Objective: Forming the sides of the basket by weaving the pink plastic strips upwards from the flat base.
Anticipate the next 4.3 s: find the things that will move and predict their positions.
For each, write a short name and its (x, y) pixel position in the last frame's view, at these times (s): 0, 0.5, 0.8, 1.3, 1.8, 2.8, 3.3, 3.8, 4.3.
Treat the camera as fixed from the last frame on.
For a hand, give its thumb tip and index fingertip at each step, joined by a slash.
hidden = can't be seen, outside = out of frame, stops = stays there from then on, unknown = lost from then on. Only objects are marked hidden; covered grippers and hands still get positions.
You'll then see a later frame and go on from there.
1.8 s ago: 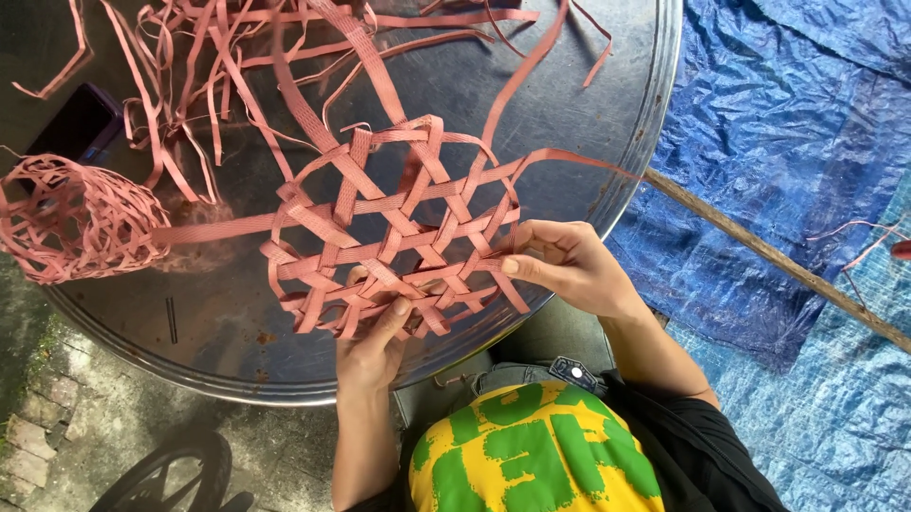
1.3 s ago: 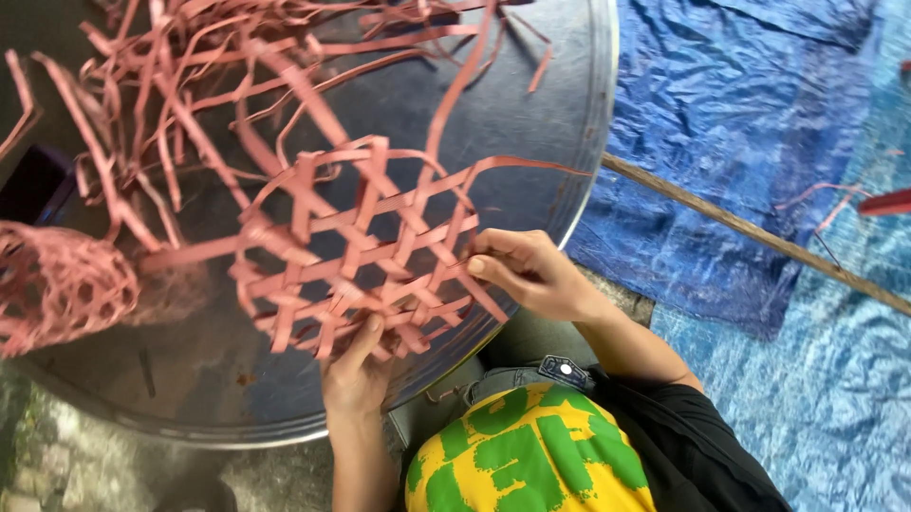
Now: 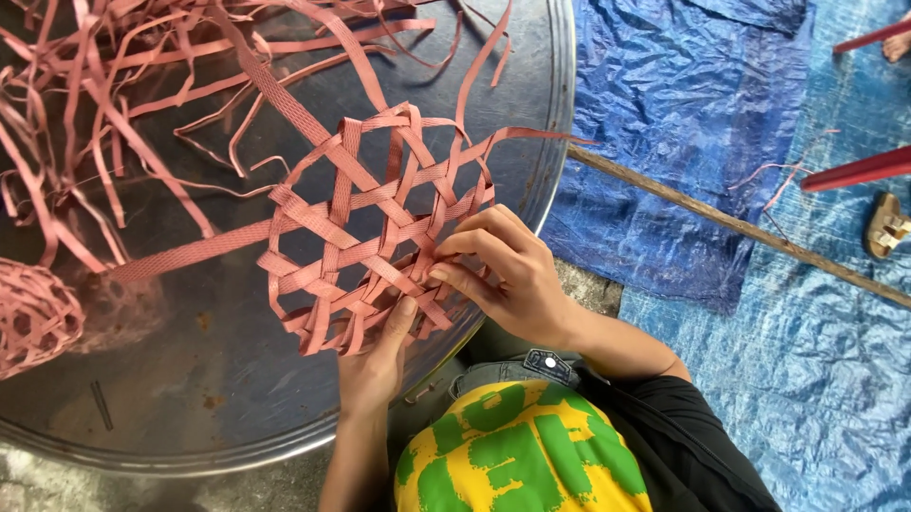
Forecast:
pink hexagonal woven basket base: (376, 232) (404, 237) (404, 232) (394, 225) (395, 230) (379, 247) stops
left hand: (409, 301)/(384, 254) (437, 306)/(432, 274) (437, 303)/(424, 260) (422, 302)/(382, 254) (411, 296)/(380, 246) (404, 325)/(366, 269) (412, 323)/(394, 268) (418, 326)/(410, 279) (421, 318)/(409, 274)
right hand: (432, 263)/(438, 252) (451, 270)/(476, 261) (446, 271)/(469, 264) (441, 258)/(451, 255) (446, 283)/(460, 276) (441, 285)/(459, 288) (445, 290)/(458, 289) (449, 285)/(460, 284) (438, 270)/(451, 262)

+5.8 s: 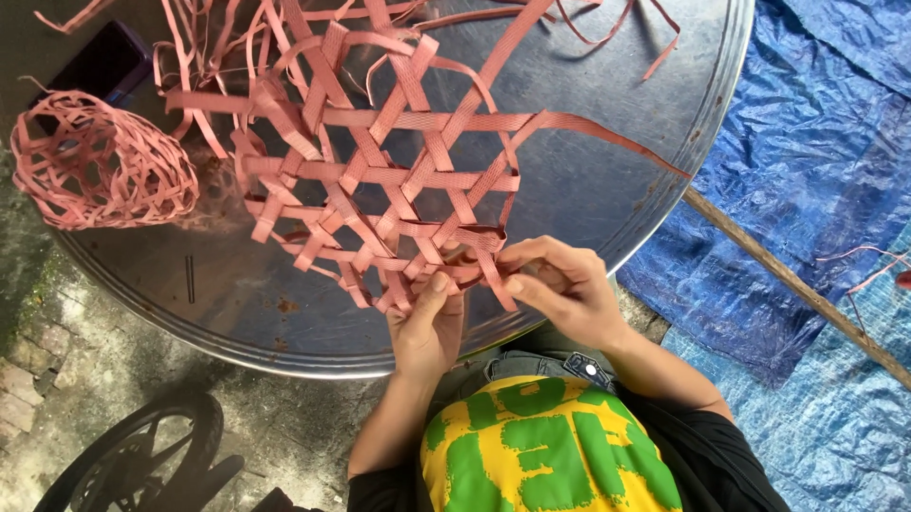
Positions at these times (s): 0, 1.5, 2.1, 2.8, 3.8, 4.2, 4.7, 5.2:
pink hexagonal woven basket base: (379, 168) (372, 177) (383, 175) (382, 174) (360, 183) (346, 180) (352, 178) (324, 182)
left hand: (441, 277)/(416, 245) (377, 284)/(359, 247) (400, 275)/(370, 229) (403, 281)/(396, 238) (447, 295)/(425, 266) (448, 280)/(403, 229) (443, 283)/(417, 239) (440, 281)/(393, 232)
right hand: (505, 283)/(501, 267) (563, 276)/(568, 281) (531, 254)/(529, 244) (543, 243)/(552, 228) (493, 284)/(493, 285) (494, 291)/(496, 291) (494, 297)/(492, 299) (527, 264)/(530, 261)

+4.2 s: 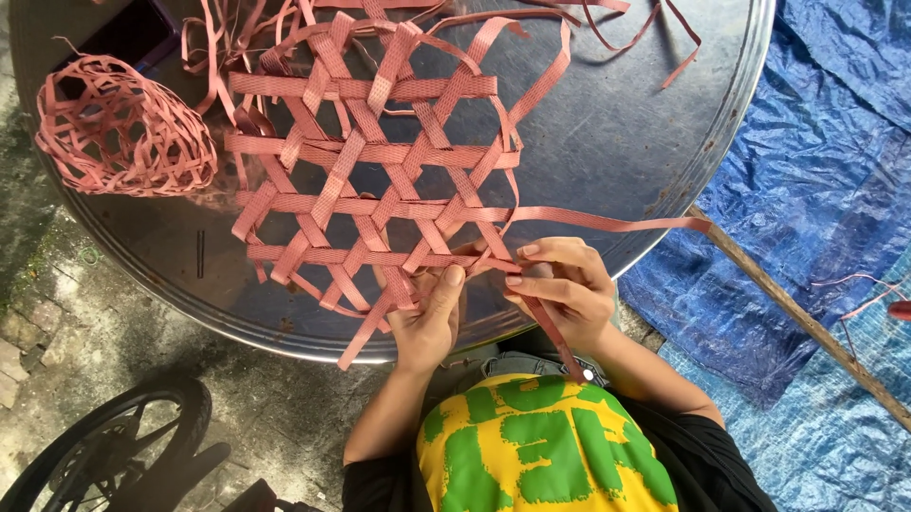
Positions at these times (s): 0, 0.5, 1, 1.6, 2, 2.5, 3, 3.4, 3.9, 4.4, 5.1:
pink hexagonal woven basket base: (374, 164) (380, 162) (353, 163) (380, 163) (403, 151) (413, 158) (412, 164) (411, 164) (427, 160) (438, 166) (438, 184)
left hand: (467, 270)/(427, 216) (461, 273)/(439, 227) (459, 270)/(417, 219) (441, 277)/(415, 231) (436, 261)/(424, 228) (451, 256)/(437, 209) (459, 271)/(434, 226) (445, 273)/(438, 244) (446, 273)/(438, 254) (460, 273)/(448, 237) (476, 282)/(447, 242)
right hand: (511, 284)/(513, 284) (510, 291)/(509, 292) (545, 261)/(548, 257) (582, 290)/(571, 274) (583, 319)/(559, 323) (540, 348)/(521, 329) (509, 295)/(526, 321) (522, 293)/(527, 325) (525, 291)/(532, 328) (538, 285)/(553, 323) (535, 275)/(535, 312)

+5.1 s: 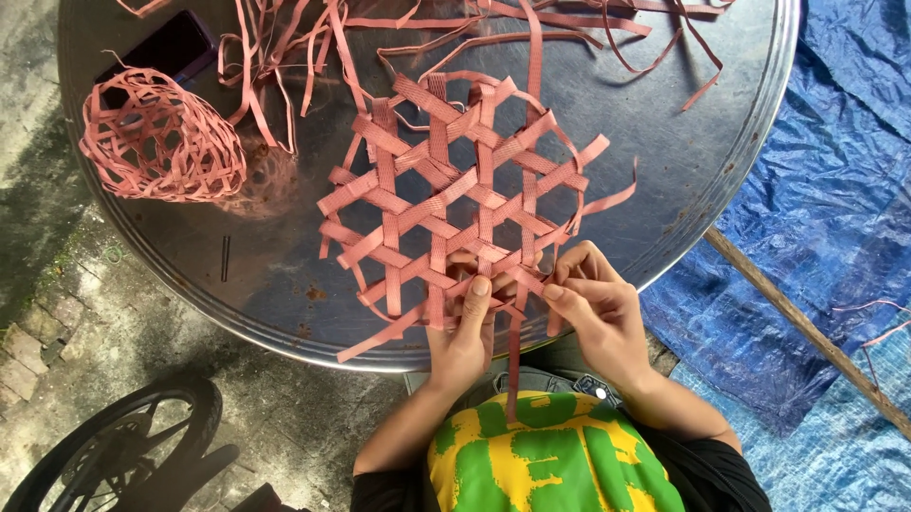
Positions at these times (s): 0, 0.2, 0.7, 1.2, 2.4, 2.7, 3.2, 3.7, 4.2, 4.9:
pink hexagonal woven basket base: (453, 196) (458, 197) (458, 191) (485, 186) (463, 180) (455, 175) (474, 178) (503, 182) (490, 172) (498, 175)
left hand: (487, 293)/(459, 253) (493, 294)/(460, 253) (490, 285)/(457, 242) (495, 279)/(479, 236) (477, 271)/(457, 227) (480, 275)/(457, 231) (491, 270)/(475, 229) (502, 275)/(489, 238) (464, 246)/(466, 258) (469, 250)/(457, 285)
right hand: (546, 289)/(545, 325) (549, 283)/(543, 313) (555, 277)/(545, 308) (544, 300)/(553, 318) (541, 303)/(550, 295) (548, 288)/(560, 287) (535, 263)/(552, 262) (497, 240)/(512, 220) (491, 226)/(503, 218) (490, 205)/(505, 175)

